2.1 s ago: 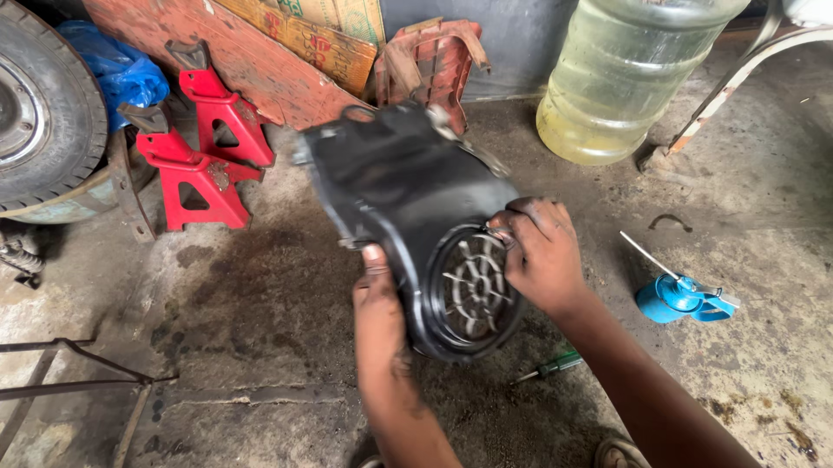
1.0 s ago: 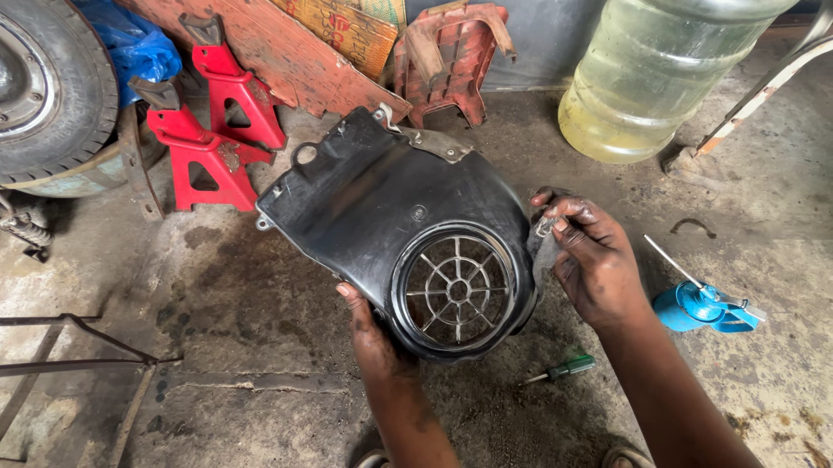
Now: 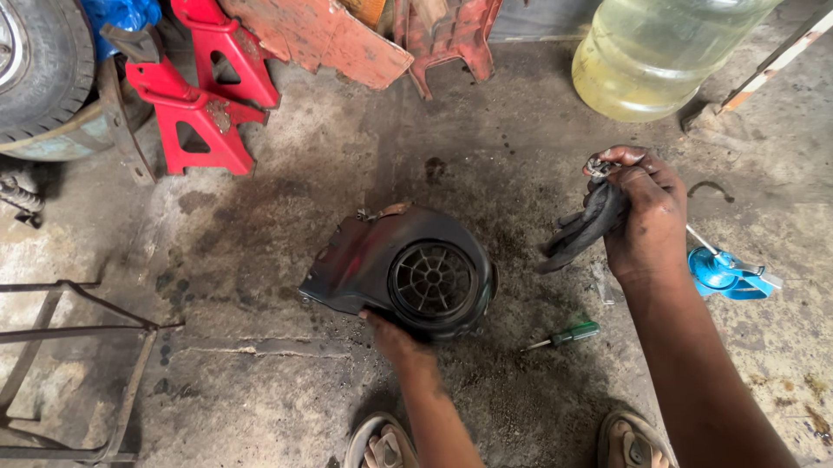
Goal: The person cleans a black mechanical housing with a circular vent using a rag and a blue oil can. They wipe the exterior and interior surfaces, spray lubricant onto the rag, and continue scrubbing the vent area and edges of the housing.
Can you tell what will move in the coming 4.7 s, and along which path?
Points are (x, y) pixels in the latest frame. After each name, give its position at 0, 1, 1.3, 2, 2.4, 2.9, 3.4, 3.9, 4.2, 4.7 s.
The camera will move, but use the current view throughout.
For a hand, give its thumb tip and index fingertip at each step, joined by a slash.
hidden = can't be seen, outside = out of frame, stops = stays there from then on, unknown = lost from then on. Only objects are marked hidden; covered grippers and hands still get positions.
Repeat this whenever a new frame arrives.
black housing with circular vent: (401, 270) (379, 280) stops
dark gray rag: (588, 221) (518, 256) (503, 258) (477, 258) (480, 259) (466, 261) (468, 259) (452, 250) (457, 255) (467, 267)
blue oil can: (716, 272) (716, 272) (716, 272) (716, 272) (707, 278) (633, 234) (579, 247) (579, 254) (579, 253) (576, 260)
left hand: (357, 308)/(382, 282) (515, 226)/(515, 224) (500, 233)/(494, 228) (464, 239)/(456, 222) (472, 240)/(465, 227) (459, 238)/(453, 232) (451, 237)/(448, 229) (449, 239)/(445, 235) stops
right hand: (618, 173)/(608, 155) (523, 230)/(514, 218) (530, 227)/(531, 210) (766, 273)/(780, 282) (747, 291)/(724, 317) (696, 210)/(682, 234) (629, 213)/(620, 233) (625, 217)/(621, 243) (621, 217)/(610, 233) (618, 220)/(610, 242)

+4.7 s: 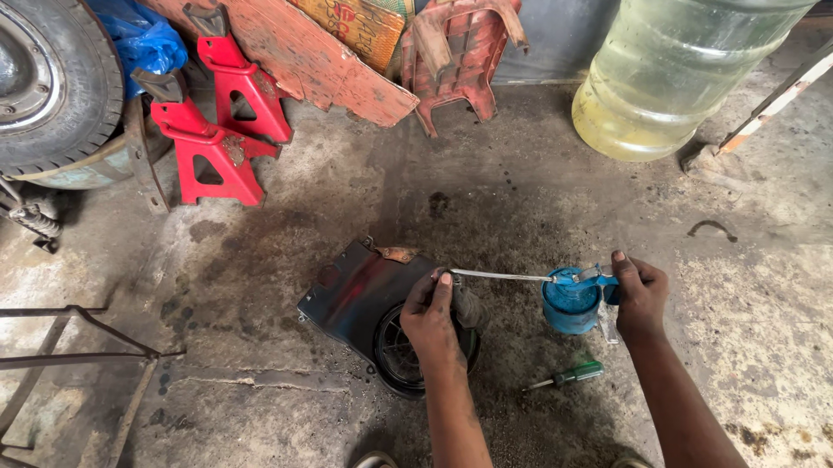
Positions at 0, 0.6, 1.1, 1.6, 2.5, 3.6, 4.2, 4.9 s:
black housing with circular vent: (374, 315) (374, 315) (374, 315) (374, 315) (374, 315) (380, 301) (409, 268) (423, 262)
dark gray rag: (465, 302) (463, 300) (470, 297) (473, 297) (505, 313) (505, 322) (475, 312) (476, 314)
blue oil can: (573, 300) (571, 299) (600, 278) (705, 316) (698, 317) stops
left hand: (442, 275)/(441, 270) (440, 278)/(443, 270) (445, 279)/(453, 270) (463, 282)/(469, 270) (479, 284)/(483, 280) (347, 319)/(365, 314) (396, 291)/(401, 294) (408, 285)/(409, 293)
right hand: (619, 257)/(612, 280) (618, 255)/(610, 278) (671, 260)/(660, 270) (776, 330)/(764, 335) (497, 285)/(491, 275) (497, 287)/(499, 278) (463, 304)/(461, 289) (467, 302)/(467, 293)

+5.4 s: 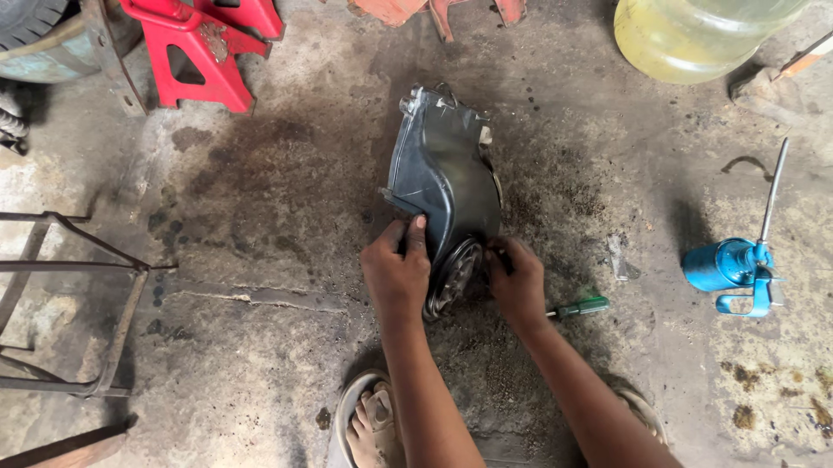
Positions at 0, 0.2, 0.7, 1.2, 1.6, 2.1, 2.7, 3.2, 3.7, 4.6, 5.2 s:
black housing with circular vent: (446, 195) (444, 197) (473, 156) (487, 139) (483, 144) (437, 175) (447, 153) (408, 114) (402, 127) (402, 134) (403, 117)
dark gray rag: (496, 263) (495, 266) (500, 234) (522, 209) (497, 243) (514, 240) (493, 177) (514, 230) (511, 191) (516, 192) (514, 205)
left hand: (422, 218)/(423, 232) (417, 217)/(417, 229) (450, 180)/(439, 199) (452, 136)/(450, 144) (439, 136)/(433, 143) (370, 177)/(396, 177) (381, 180)/(410, 188) (327, 176)/(350, 170) (345, 181)/(382, 171) (353, 199)/(376, 180) (352, 186)/(377, 170)
right hand: (489, 254)/(489, 245) (490, 256)/(490, 246) (500, 214)/(500, 206) (515, 197)/(518, 188) (490, 232)/(495, 229) (512, 212)/(513, 200) (494, 188)/(493, 173) (507, 223)/(512, 205) (502, 206)/(509, 189) (509, 202)/(514, 192) (513, 206)/(515, 197)

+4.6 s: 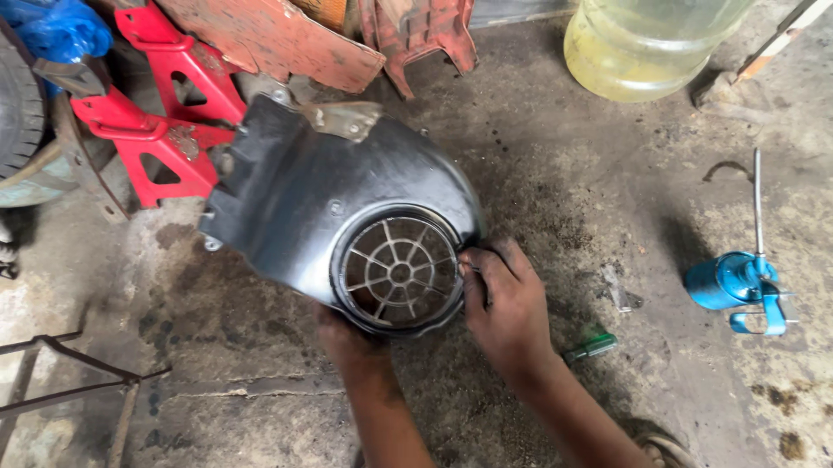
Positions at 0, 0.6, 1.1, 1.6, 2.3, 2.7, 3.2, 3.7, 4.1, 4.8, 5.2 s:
black housing with circular vent: (349, 214) (344, 202) (369, 216) (326, 220) (382, 211) (390, 193) (388, 190) (368, 186) (362, 218) (377, 221) (385, 226)
dark gray rag: (469, 252) (473, 261) (406, 218) (451, 269) (507, 234) (514, 243) (515, 233) (502, 246) (462, 318) (502, 260) (500, 252)
left hand: (312, 283)/(337, 257) (305, 275)/(334, 249) (323, 283)/(354, 264) (286, 296)/(317, 277) (346, 270)/(374, 246) (339, 260)/(358, 258) (345, 246)/(382, 240) (339, 258)/(362, 226) (376, 274)/(380, 270) (333, 287)/(361, 263) (334, 291)/(371, 257)
right hand: (464, 263)/(466, 253) (473, 262)/(472, 254) (426, 233)/(407, 221) (458, 285)/(451, 275) (496, 239)/(479, 225) (515, 220)/(500, 210) (514, 217)/(503, 208) (507, 238)/(493, 236) (463, 293)/(448, 282) (490, 232)/(490, 212) (488, 223)/(486, 210)

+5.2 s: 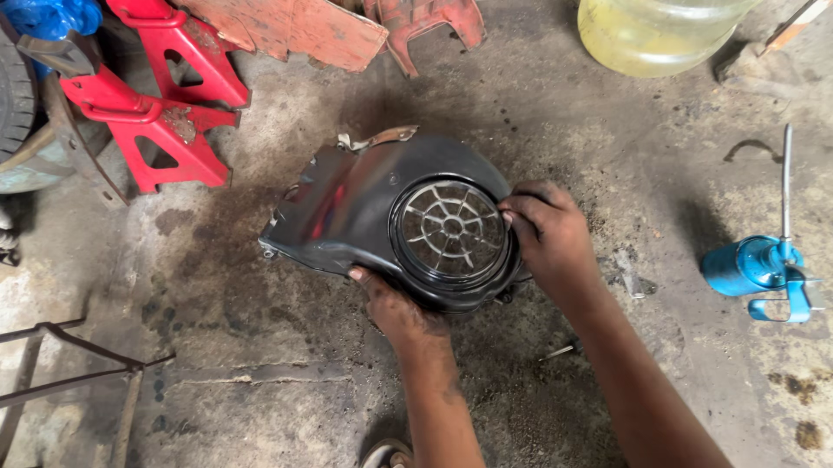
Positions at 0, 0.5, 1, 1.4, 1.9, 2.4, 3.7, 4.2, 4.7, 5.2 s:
black housing with circular vent: (397, 218) (370, 210) (321, 155) (193, 17) (110, 19) (95, 3) (175, 70) (138, 54) (133, 68) (122, 50)
dark gray rag: (515, 247) (494, 227) (489, 277) (565, 218) (520, 269) (557, 329) (633, 378) (626, 380) outside outside
left hand: (346, 284)/(382, 249) (329, 287)/(369, 246) (254, 216)/(317, 159) (30, 83)/(203, 36) outside/(203, 73) outside/(134, 43) (18, 208)/(178, 65) outside/(178, 73) outside/(151, 68) outside/(203, 75)
right hand: (504, 217)/(502, 203) (499, 214)/(492, 201) (495, 172)/(492, 158) (542, 18)/(534, 10) (551, 21)/(557, 12) (512, 108)/(526, 103) (583, 103)/(623, 52) (561, 141)/(576, 81) unknown

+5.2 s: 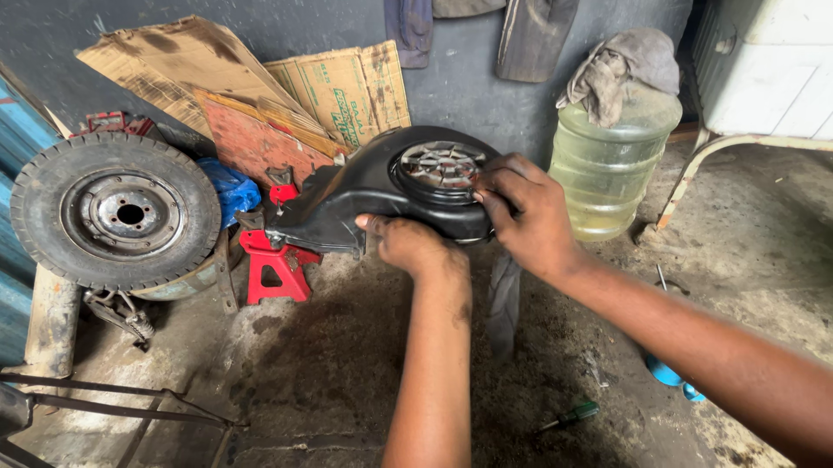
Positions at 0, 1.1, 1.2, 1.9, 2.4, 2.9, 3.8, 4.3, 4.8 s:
black housing with circular vent: (388, 187) (400, 178) (396, 179) (378, 191) (382, 181) (377, 186) (383, 176) (381, 189) (354, 155)
dark gray rag: (504, 292) (524, 283) (527, 308) (500, 287) (502, 268) (477, 283) (483, 279) (492, 290) (483, 333)
left hand: (355, 221)/(394, 195) (396, 197)/(440, 182) (389, 199)/(429, 181) (342, 211)/(378, 180) (347, 208)/(388, 181) (341, 207)/(381, 181) (358, 190)/(403, 176) (342, 203)/(377, 183) (345, 185)/(380, 180)
right hand: (484, 194)/(485, 186) (465, 192)/(463, 179) (463, 196)/(460, 181) (483, 209)/(476, 195) (473, 216)/(460, 204) (479, 224)/(459, 210) (483, 233)/(463, 219) (483, 228)/(475, 219) (479, 214)/(480, 211)

